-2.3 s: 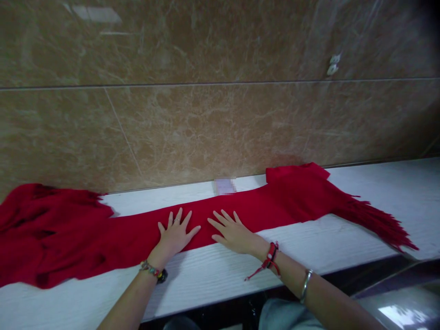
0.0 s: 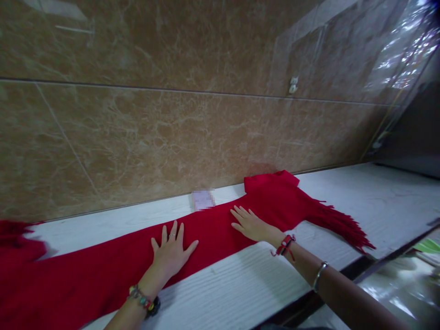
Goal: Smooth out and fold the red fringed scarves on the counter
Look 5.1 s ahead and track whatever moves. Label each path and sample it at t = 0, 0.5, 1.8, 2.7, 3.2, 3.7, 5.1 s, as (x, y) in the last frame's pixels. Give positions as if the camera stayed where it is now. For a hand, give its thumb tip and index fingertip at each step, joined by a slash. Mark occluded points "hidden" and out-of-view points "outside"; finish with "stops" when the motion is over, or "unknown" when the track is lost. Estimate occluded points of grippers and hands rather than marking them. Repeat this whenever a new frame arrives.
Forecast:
left hand: (196, 241)/(182, 225) (188, 237)/(174, 224) (160, 251)/(148, 238) (151, 279)/(152, 253) (151, 285)/(160, 260) (156, 299)/(168, 297) (129, 256)/(123, 243)
right hand: (232, 225)/(229, 213) (224, 218)/(226, 207) (191, 270)/(188, 244) (190, 277)/(182, 276) (188, 285)/(182, 285) (186, 289)/(175, 285) (148, 265)/(155, 240)

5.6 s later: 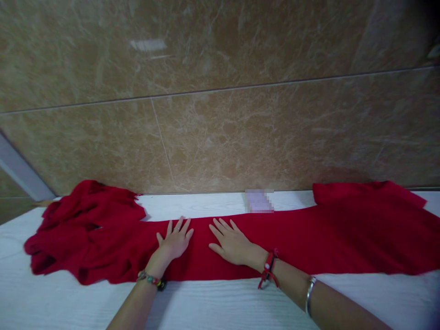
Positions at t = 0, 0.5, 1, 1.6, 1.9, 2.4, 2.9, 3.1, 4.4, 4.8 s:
red fringed scarf: (254, 238) (254, 238) (254, 238) (254, 238) (254, 238) (254, 238) (254, 238) (254, 238) (270, 234) (306, 221)
left hand: (190, 230)/(189, 220) (161, 226)/(151, 222) (201, 231)/(198, 218) (200, 230)/(197, 217) (198, 229)/(196, 217) (227, 243)/(225, 225) (236, 227)/(233, 215) (235, 228)/(233, 215) (248, 211)/(246, 205) (277, 184)/(272, 180)

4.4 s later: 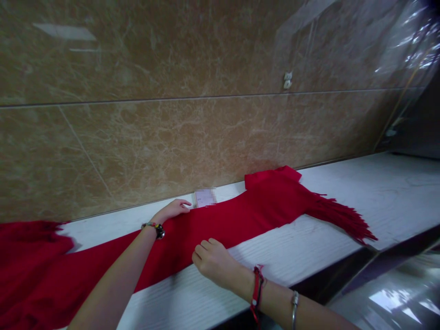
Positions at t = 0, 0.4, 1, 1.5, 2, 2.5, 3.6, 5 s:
red fringed scarf: (206, 226) (218, 210) (261, 192) (269, 201) (270, 200) (268, 204) (259, 208) (242, 217)
left hand: (191, 212)/(192, 206) (207, 184)/(206, 180) (265, 153)/(268, 147) (277, 163)/(278, 162) (278, 167)/(279, 163) (276, 170)/(279, 165) (232, 198)/(235, 196) (213, 231)/(212, 214)
right hand: (196, 259)/(198, 261) (219, 226)/(215, 227) (311, 167)/(304, 170) (318, 185)/(311, 180) (324, 187)/(315, 187) (321, 193)/(311, 187) (322, 193)/(314, 191) (247, 198)/(242, 186)

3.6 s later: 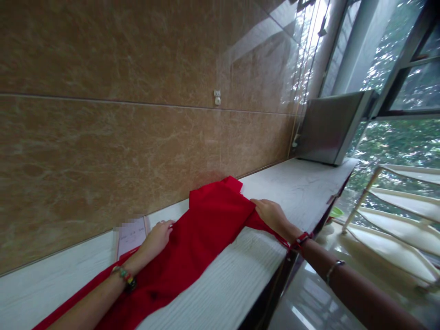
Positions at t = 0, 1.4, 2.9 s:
red fringed scarf: (203, 234) (174, 261) (135, 285)
left hand: (170, 229)/(176, 224) (124, 302)/(132, 267) outside
right hand: (256, 206)/(251, 204) (179, 232)/(176, 214) (149, 308)/(120, 315)

